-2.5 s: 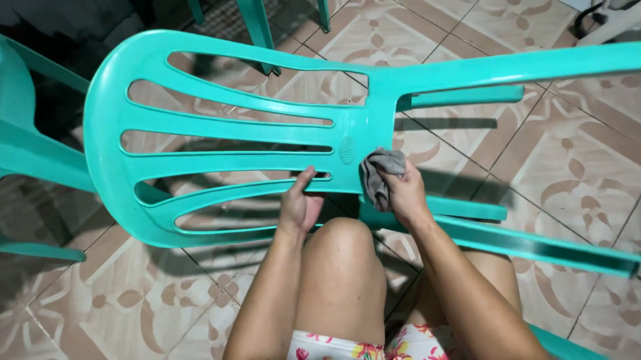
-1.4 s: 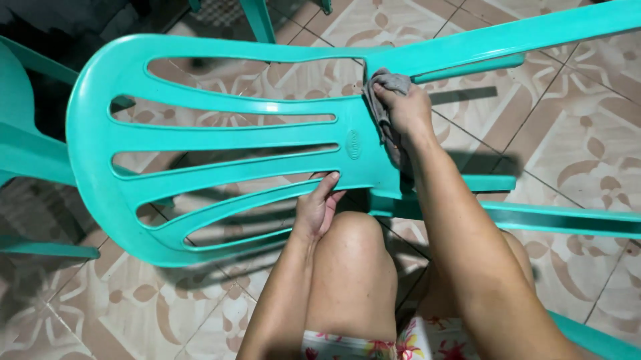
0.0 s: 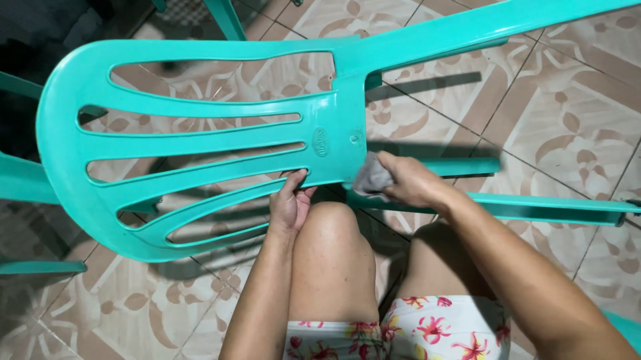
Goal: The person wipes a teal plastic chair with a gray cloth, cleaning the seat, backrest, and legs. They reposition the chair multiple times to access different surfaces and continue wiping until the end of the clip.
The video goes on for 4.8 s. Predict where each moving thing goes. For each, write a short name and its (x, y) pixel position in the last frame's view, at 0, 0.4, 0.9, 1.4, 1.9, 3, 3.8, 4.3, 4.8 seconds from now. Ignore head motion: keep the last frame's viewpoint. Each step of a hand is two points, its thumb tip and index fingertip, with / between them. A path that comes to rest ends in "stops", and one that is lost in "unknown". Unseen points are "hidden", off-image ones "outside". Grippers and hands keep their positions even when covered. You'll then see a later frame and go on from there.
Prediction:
teal plastic chair: (320, 141) (315, 141) (309, 144) (300, 143) (307, 143) (305, 143) (292, 107) (325, 76) (331, 75)
gray cloth: (372, 176) (385, 172) (395, 192) (357, 167) (362, 168) (425, 195) (361, 165) (375, 139) (441, 155)
left hand: (300, 172)/(302, 161) (295, 171)/(296, 161) (291, 174)/(286, 158) (284, 172)/(283, 163) (288, 172)/(289, 163) (284, 173)/(280, 158) (266, 140)/(264, 129) (371, 157)/(327, 134) (362, 185)/(338, 145)
right hand: (384, 190)/(374, 166) (396, 191)/(393, 151) (410, 201)/(400, 175) (356, 186)/(357, 175) (361, 188)/(361, 175) (432, 211)/(417, 199) (370, 173)/(368, 171) (395, 150)/(385, 139) (461, 162)/(461, 155)

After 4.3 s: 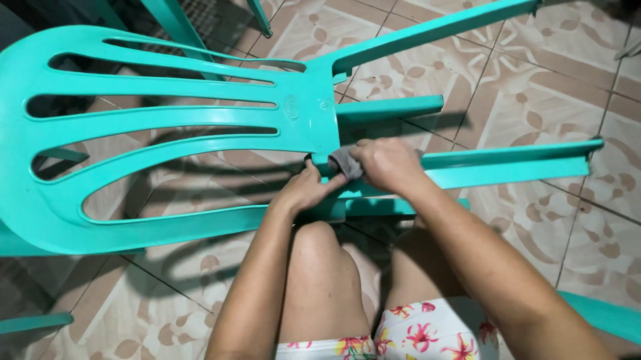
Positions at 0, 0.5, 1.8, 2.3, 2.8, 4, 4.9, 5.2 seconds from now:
gray cloth: (346, 162) (411, 169) (340, 173) (403, 189) (364, 178) (566, 172) (543, 165) (410, 181)
left hand: (346, 178)/(303, 161) (342, 208)/(314, 171) (322, 206)/(314, 198) (329, 208)/(314, 206) (318, 205)/(316, 200) (329, 205)/(319, 201) (324, 203)/(313, 201) (323, 203)/(312, 202)
right hand: (367, 170)/(355, 160) (430, 174)/(429, 167) (333, 195)/(328, 180) (405, 225)/(379, 195) (347, 212)/(323, 192) (517, 209)/(530, 176) (508, 185)/(526, 164) (399, 202)/(399, 177)

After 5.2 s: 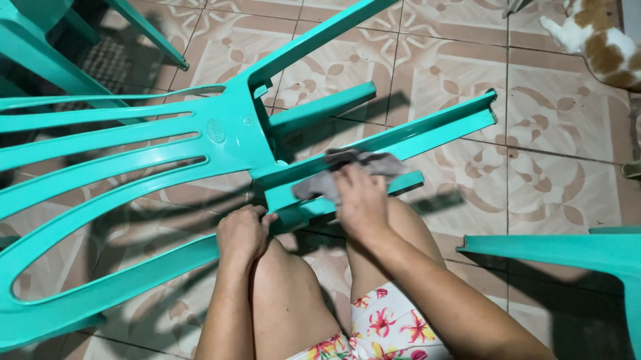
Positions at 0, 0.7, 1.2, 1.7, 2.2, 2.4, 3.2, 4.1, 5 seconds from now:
teal plastic chair: (215, 131) (213, 131) (213, 142) (211, 148) (207, 147) (211, 149) (205, 145) stops
gray cloth: (349, 172) (452, 118) (440, 117) (407, 135) (397, 129) (426, 117) (427, 116) (396, 115) (366, 120)
left hand: (276, 215)/(266, 218) (295, 184)/(277, 174) (384, 132)/(370, 141) (379, 128)/(365, 140) (375, 128)/(360, 141) (377, 128)/(363, 141) (375, 128)/(363, 137) (364, 114)/(356, 130) (347, 109)/(343, 140)
right hand: (345, 194)/(337, 171) (447, 129)/(461, 117) (443, 121)/(459, 107) (417, 133)/(440, 108) (402, 135)/(412, 117) (427, 126)/(443, 107) (427, 129)/(450, 107) (411, 124)/(423, 106) (356, 149)/(365, 126)

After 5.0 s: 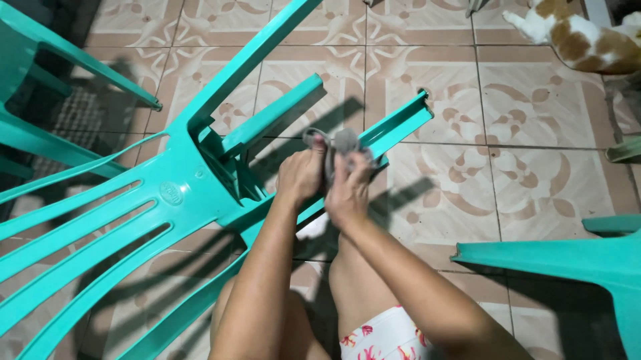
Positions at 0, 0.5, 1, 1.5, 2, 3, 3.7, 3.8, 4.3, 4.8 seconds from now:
teal plastic chair: (171, 192) (156, 204) (183, 186) (191, 173) (173, 182) (142, 180) (166, 164) (164, 168) (169, 153) (127, 159)
gray cloth: (340, 148) (325, 162) (328, 160) (325, 118) (186, 181) outside outside outside outside (55, 343)
left hand: (319, 139)/(320, 168) (309, 150)/(307, 132) (205, 265)/(197, 262) outside outside outside outside/(77, 337) outside/(62, 357) outside/(61, 336) outside/(53, 338)
right hand: (334, 178)/(339, 155) (335, 177)/(328, 159) (313, 168)/(317, 160) (324, 119)/(333, 107) (175, 200)/(178, 171) outside outside outside outside outside

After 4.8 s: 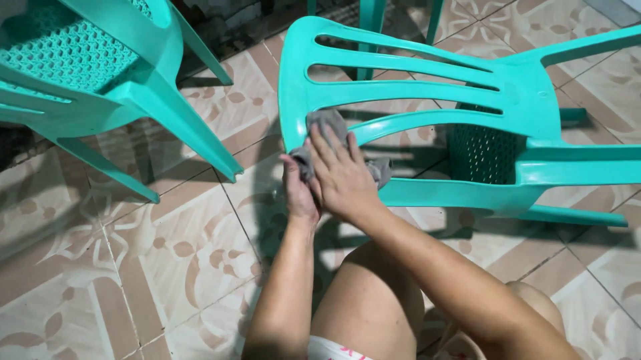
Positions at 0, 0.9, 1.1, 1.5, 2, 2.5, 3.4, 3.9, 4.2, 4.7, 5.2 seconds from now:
teal plastic chair: (516, 92) (513, 99) (510, 100) (522, 105) (524, 117) (548, 118) (554, 99) (535, 97) (536, 117) (543, 147) (535, 144)
gray cloth: (329, 148) (414, 117) (427, 115) (308, 129) (371, 190) (497, 194) (424, 189) (332, 164) (331, 155) (333, 160) (330, 165)
left hand: (282, 159)/(309, 140) (296, 169)/(309, 159) (297, 169)/(314, 165) (297, 166)/(313, 156) (293, 162)/(306, 151) (307, 158)/(314, 149) (332, 163)/(333, 154) (315, 175)/(297, 127) (319, 201)/(307, 151) (302, 158)/(307, 148) (286, 165)/(301, 157)
right hand: (311, 183)/(310, 141) (405, 130)/(426, 102) (417, 130)/(434, 105) (305, 124)/(304, 98) (353, 217)/(348, 197) (466, 199)/(493, 195) (437, 206)/(445, 188) (320, 173)/(314, 151) (310, 107)/(308, 81) (319, 123)/(324, 96) (309, 148)/(312, 113)

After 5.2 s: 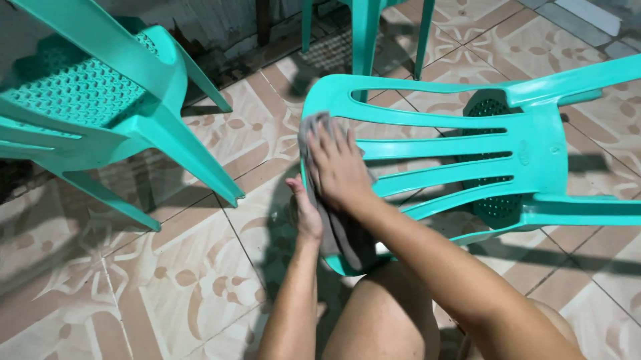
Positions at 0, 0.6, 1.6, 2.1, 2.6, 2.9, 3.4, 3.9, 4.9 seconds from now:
teal plastic chair: (524, 152) (522, 157) (523, 156) (522, 154) (513, 144) (515, 147) (512, 140) (523, 144) (518, 142)
gray cloth: (330, 180) (339, 187) (428, 192) (343, 199) (472, 166) (488, 134) (456, 152) (368, 135) (362, 172)
left hand: (288, 182)/(301, 174) (303, 177)/(311, 179) (306, 181)/(308, 187) (305, 181)/(308, 183) (306, 183)/(308, 185) (315, 182)/(314, 184) (316, 187)/(317, 188) (324, 196)/(323, 202) (308, 211)/(312, 195)
right hand: (310, 165)/(311, 131) (339, 179)/(323, 157) (441, 197)/(432, 183) (334, 224)/(324, 209) (486, 169)/(486, 158) (479, 139)/(479, 130) (467, 138)/(462, 128) (319, 140)/(317, 118) (356, 206)/(347, 190)

